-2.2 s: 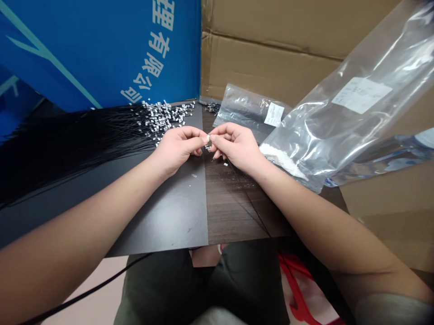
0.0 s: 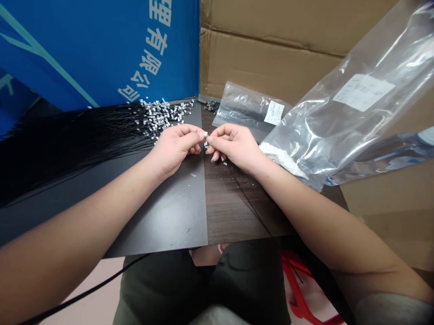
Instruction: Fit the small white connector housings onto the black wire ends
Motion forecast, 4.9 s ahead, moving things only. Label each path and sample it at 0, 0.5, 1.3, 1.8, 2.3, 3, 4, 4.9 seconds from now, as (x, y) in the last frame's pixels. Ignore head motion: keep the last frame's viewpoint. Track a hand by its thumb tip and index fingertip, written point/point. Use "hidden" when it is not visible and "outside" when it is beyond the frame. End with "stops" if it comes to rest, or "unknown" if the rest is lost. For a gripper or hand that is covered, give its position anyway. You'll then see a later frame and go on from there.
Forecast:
thin black wire: (244, 193) (244, 193) (246, 181) (246, 181) (244, 181) (245, 185) stops

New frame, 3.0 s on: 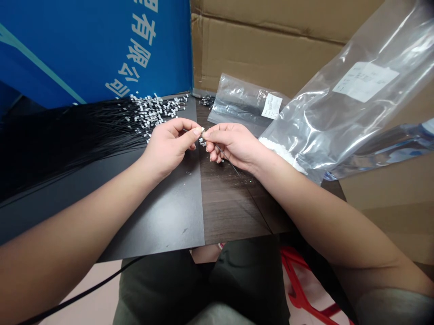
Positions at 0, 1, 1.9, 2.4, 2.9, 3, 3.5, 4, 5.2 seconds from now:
thin black wire: (242, 182) (241, 185) (241, 185) (241, 185) (241, 184) (241, 184) (241, 184) (236, 192) (238, 191)

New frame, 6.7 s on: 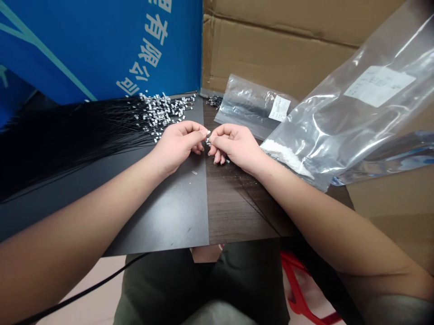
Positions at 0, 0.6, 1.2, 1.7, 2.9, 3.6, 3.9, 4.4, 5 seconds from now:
thin black wire: (245, 191) (250, 173) (253, 167) stops
small white connector housing: (208, 133) hidden hidden (207, 148) (208, 139) (209, 138) stops
left hand: (208, 135)/(206, 137) (211, 135)/(205, 141) (212, 153)/(205, 153) (212, 153)/(206, 154) (211, 142)/(208, 143) (209, 141)/(208, 142) stops
right hand: (209, 140)/(211, 142) (212, 143)/(213, 145) (215, 155)/(216, 156) (215, 156)/(214, 157) (213, 146)/(215, 146) (216, 147)/(215, 145) (214, 145)/(214, 144) stops

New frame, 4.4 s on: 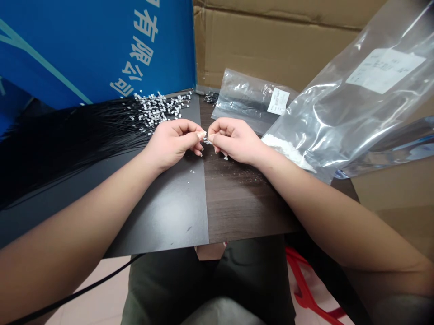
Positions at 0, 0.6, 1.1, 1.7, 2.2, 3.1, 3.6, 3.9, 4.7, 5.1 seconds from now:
thin black wire: (250, 165) (249, 166) (249, 166) (245, 182) (240, 190) (229, 205) (218, 211) (213, 214) stops
small white connector housing: (204, 134) (205, 134) (204, 132) (205, 138) (202, 134) (205, 132) (208, 142) (208, 142) (210, 138) (210, 138)
left hand: (206, 136)/(204, 139) (207, 136)/(204, 138) (208, 135)/(204, 138) (208, 143)/(204, 144) (206, 140)/(203, 140) (207, 136)/(204, 138) (207, 146)/(205, 147) stops
right hand: (210, 140)/(210, 140) (210, 140)/(211, 140) (207, 137)/(210, 139) (208, 139)/(205, 136) (209, 137)/(206, 138) (208, 133)/(208, 136) (211, 143)/(212, 148) (211, 144)/(213, 148) (211, 140)/(214, 144) (212, 141)/(215, 144)

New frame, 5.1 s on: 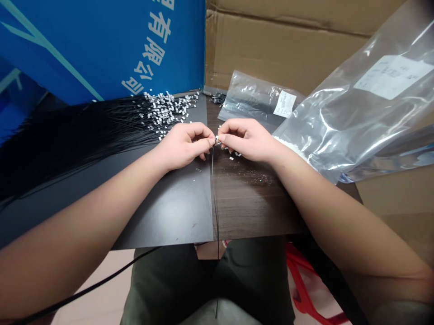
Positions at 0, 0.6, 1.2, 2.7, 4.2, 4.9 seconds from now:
thin black wire: (216, 212) (209, 212) (207, 212) (201, 211) stops

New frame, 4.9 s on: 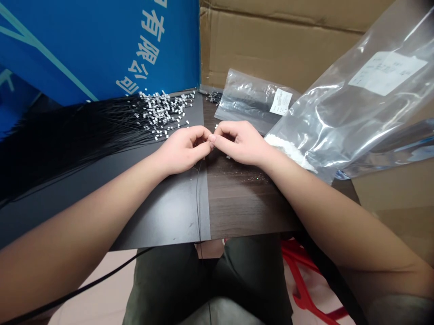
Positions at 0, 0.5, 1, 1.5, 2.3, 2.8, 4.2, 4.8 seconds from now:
thin black wire: (199, 212) (189, 206) (176, 206) (176, 204) (176, 205) (176, 205) (172, 213) (162, 213)
small white connector housing: (212, 137) (206, 123) (212, 133) (212, 132) (212, 131) (212, 129) hidden hidden
left hand: (216, 146)/(212, 149) (210, 131)/(206, 134) (217, 138)/(211, 143) (215, 137)/(213, 144) (216, 133)/(213, 142) (217, 133)/(213, 141) (216, 143)/(212, 150) (210, 141)/(208, 142)
right hand: (208, 141)/(218, 149) (214, 127)/(214, 130) (216, 145)/(207, 132) (222, 145)/(206, 132) (218, 145)/(204, 127) (221, 145)/(203, 128) (203, 137)/(218, 146) (214, 119)/(224, 133)

